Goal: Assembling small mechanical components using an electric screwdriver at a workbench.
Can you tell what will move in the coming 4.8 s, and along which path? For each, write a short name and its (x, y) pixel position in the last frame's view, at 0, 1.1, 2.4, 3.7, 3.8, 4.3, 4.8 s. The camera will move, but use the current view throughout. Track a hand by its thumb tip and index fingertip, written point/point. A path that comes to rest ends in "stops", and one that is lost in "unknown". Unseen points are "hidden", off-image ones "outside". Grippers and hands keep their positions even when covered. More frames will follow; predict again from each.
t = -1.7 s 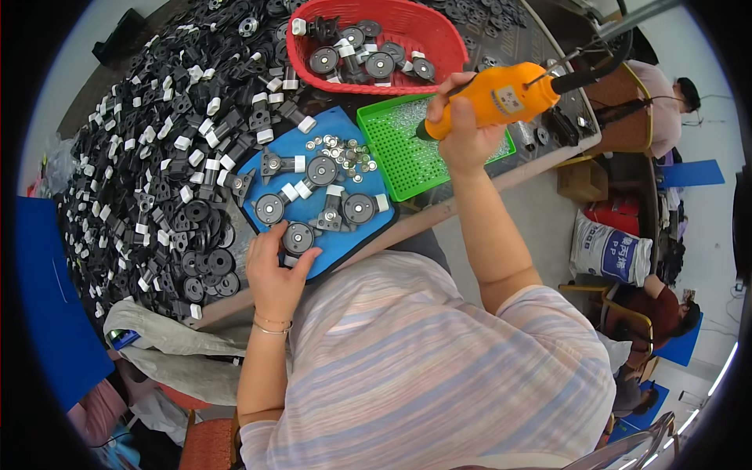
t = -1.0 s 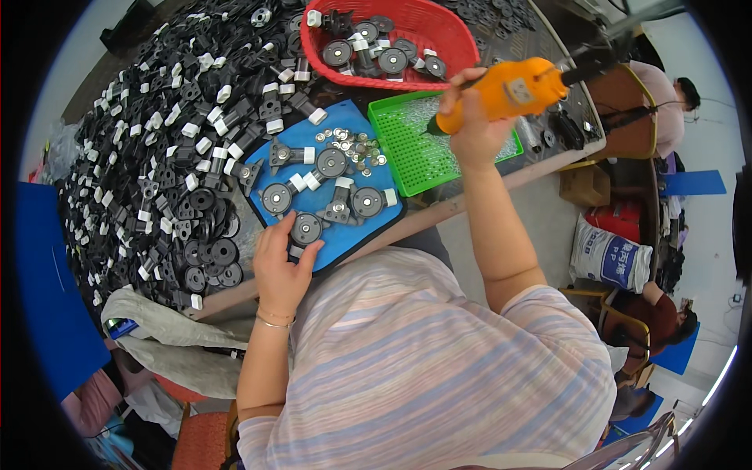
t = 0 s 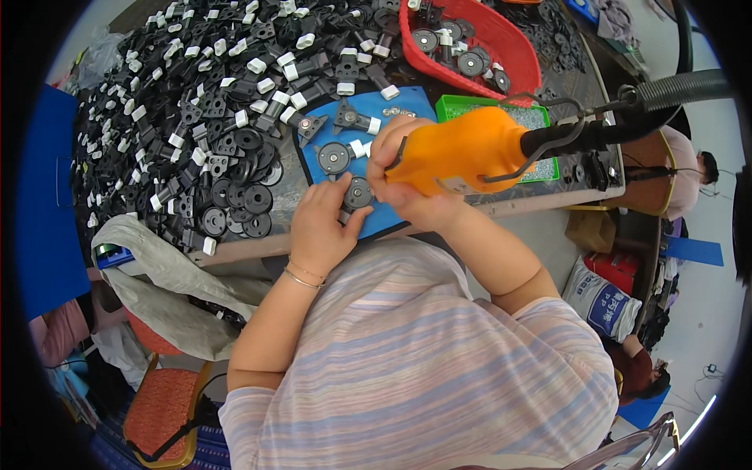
orange electric screwdriver: (458, 153) (568, 144) (441, 166) (567, 155) (572, 157) (584, 169) (588, 174)
black round disc: hidden hidden hidden (257, 207) (265, 206) (393, 178) (386, 182)
left hand: (367, 211)/(350, 178) (350, 208)/(344, 176) (355, 211)/(352, 177) (272, 203)/(264, 195) (281, 202)/(273, 195) (383, 202)/(384, 191) (398, 199)/(382, 168)
right hand: (373, 198)/(380, 153) (532, 133)/(541, 119) (346, 210)/(356, 174) (572, 173)/(549, 123) (574, 175)/(551, 125) (582, 185)/(564, 139) (584, 191)/(572, 143)

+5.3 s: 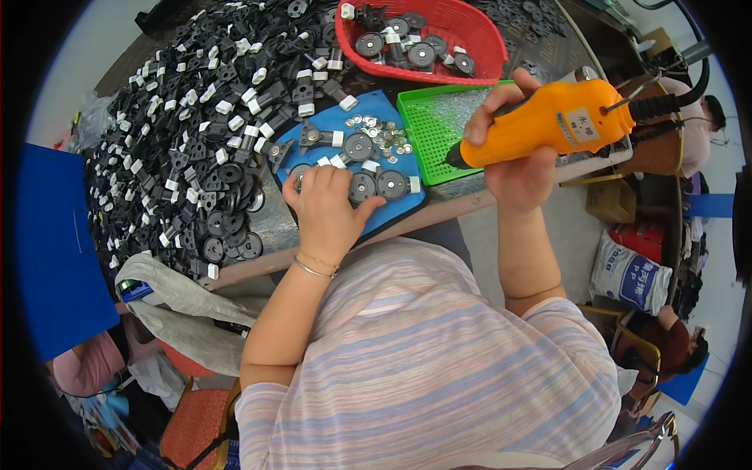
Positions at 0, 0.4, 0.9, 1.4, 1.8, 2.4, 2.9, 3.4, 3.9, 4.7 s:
orange electric screwdriver: (546, 123) (547, 121) (550, 122) (552, 127) (554, 132) (540, 135) (540, 133) (554, 144) (524, 151) (404, 122)
black bracket with white tip: (364, 181) (365, 184) (366, 191) (362, 191) (362, 192) (364, 195) (365, 191) (366, 192) (364, 191) (365, 201)
black round disc: (361, 187) (361, 189) (362, 198) (360, 198) (359, 198) (363, 201) (367, 200) (366, 199) (362, 198) (365, 205)
left hand: (378, 203)/(353, 182) (376, 206)/(351, 183) (374, 218)/(355, 186) (372, 214)/(350, 189) (371, 221)/(348, 183) (374, 220)/(350, 188) (376, 222)/(353, 188) (374, 217)/(359, 185) stops
right hand: (557, 160)/(512, 68) (525, 148)/(514, 76) (526, 139)/(524, 89) unknown

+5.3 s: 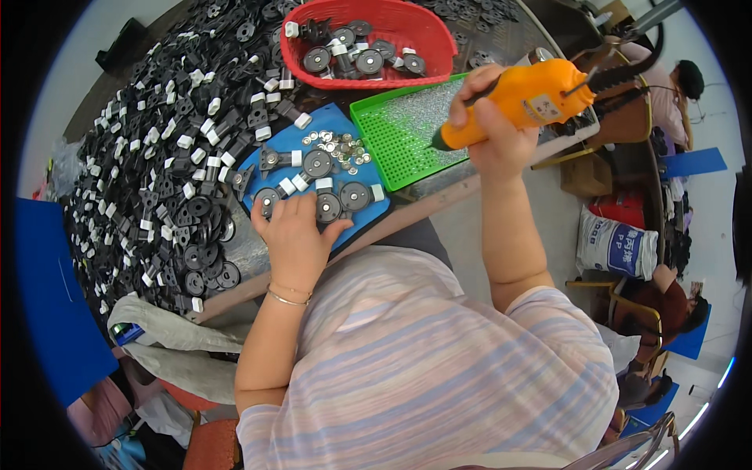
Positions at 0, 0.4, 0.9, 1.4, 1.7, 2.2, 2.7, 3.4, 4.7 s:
orange electric screwdriver: (519, 102) (507, 114) (499, 115) (498, 112) (513, 125) (418, 139) (386, 141) (466, 121) (511, 115)
left hand: (345, 224)/(314, 196) (352, 225)/(331, 184) (355, 222)/(339, 184) (361, 219)/(347, 183) stops
right hand: (471, 114)/(469, 89) (467, 116)/(469, 98) (459, 119)/(461, 100) (457, 119)/(458, 102) (475, 138)/(466, 112) (351, 183)/(353, 149) (329, 195)/(326, 162) (406, 167)/(389, 132) (460, 121)/(465, 99)

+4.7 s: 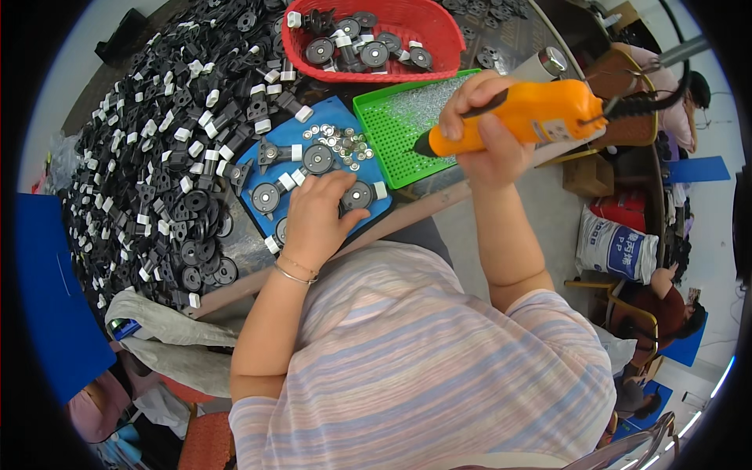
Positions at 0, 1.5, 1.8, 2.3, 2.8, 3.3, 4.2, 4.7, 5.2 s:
orange electric screwdriver: (523, 117) (449, 143) (493, 99) (502, 113) (508, 124) (454, 149) (440, 133) (504, 121) (498, 121)
left hand: (362, 214)/(353, 180) (361, 213)/(355, 180) (363, 214)/(354, 181) (364, 215)/(354, 181) (361, 222)/(352, 179) (339, 235)/(324, 193) (340, 229)/(328, 198) (345, 222)/(320, 195) (344, 232)/(323, 195)
right hand: (470, 121)/(476, 99) (396, 204)/(382, 166) (457, 123)/(441, 93) unknown

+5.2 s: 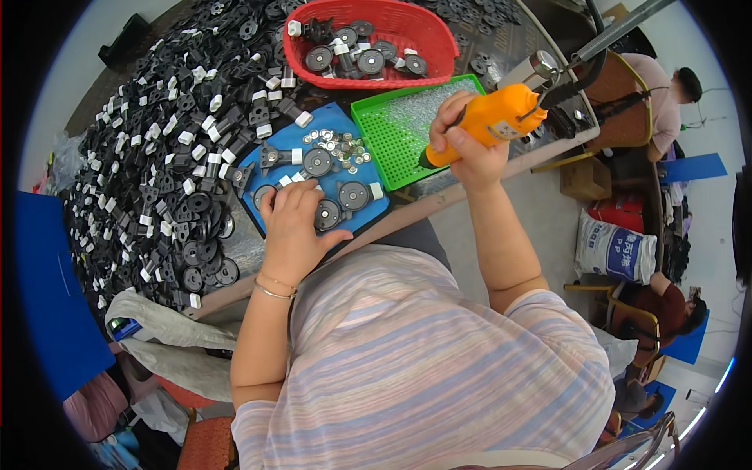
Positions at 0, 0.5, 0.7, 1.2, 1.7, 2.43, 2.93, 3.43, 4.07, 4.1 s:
orange electric screwdriver: (489, 122) (480, 138) (410, 161) (354, 181) (438, 151) (491, 168) (489, 167) (479, 166) (485, 161) (484, 161)
black wheel assembly with white tip: (281, 233) (281, 233) (281, 233) (281, 233) (281, 233) (281, 233) (292, 227) (301, 221) hidden hidden
black wheel assembly with white tip: (317, 163) (317, 163) (317, 163) (317, 163) (317, 163) (317, 163) (317, 163) (303, 179) (296, 140) (306, 106)
left hand: (343, 235)/(322, 198) (336, 232)/(322, 198) (337, 229)/(324, 198) (338, 217)/(325, 188) (338, 231)/(321, 192) (329, 239)/(269, 168) (345, 227)/(335, 175) (318, 233)/(304, 192) (318, 174)/(303, 126) (328, 144)/(314, 88)
right hand: (447, 134)/(447, 117) (436, 167)/(419, 137) (344, 216)/(336, 177) (301, 238)/(299, 209) (380, 221)/(351, 170) (488, 213)/(452, 179) (479, 215)/(450, 180) (473, 208)/(443, 177) stops

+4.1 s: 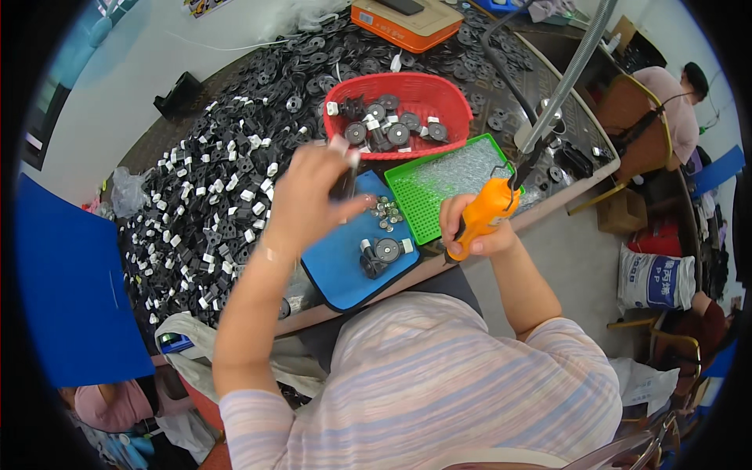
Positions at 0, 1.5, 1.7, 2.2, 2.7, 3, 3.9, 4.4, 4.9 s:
orange electric screwdriver: (485, 214) (483, 215) (475, 218) (467, 216) (469, 217) (477, 221) (468, 218) stops
black bracket with white tip: hidden (295, 232) (293, 232) (320, 262) (326, 275) stops
black bracket with white tip: (324, 217) (324, 217) (324, 217) (324, 217) (324, 217) (335, 217) (361, 241) stops
black round disc: hidden hidden hidden hidden hidden hidden hidden (281, 242) (356, 236)
left hand: (364, 207)/(350, 163) (311, 251)/(299, 206) (295, 248)/(297, 211) (323, 272)/(321, 242) (344, 254)/(314, 229) (328, 216)/(332, 202) (293, 241)/(293, 227) (290, 249)/(280, 244) (347, 237)/(346, 223)
right hand: (475, 252)/(453, 229) (474, 249)/(454, 227) (464, 254)/(445, 230) (457, 250)/(441, 225) (457, 247)/(442, 223) (464, 249)/(453, 223) (465, 235)/(456, 214) (463, 241)/(453, 218) (450, 250)/(440, 224)

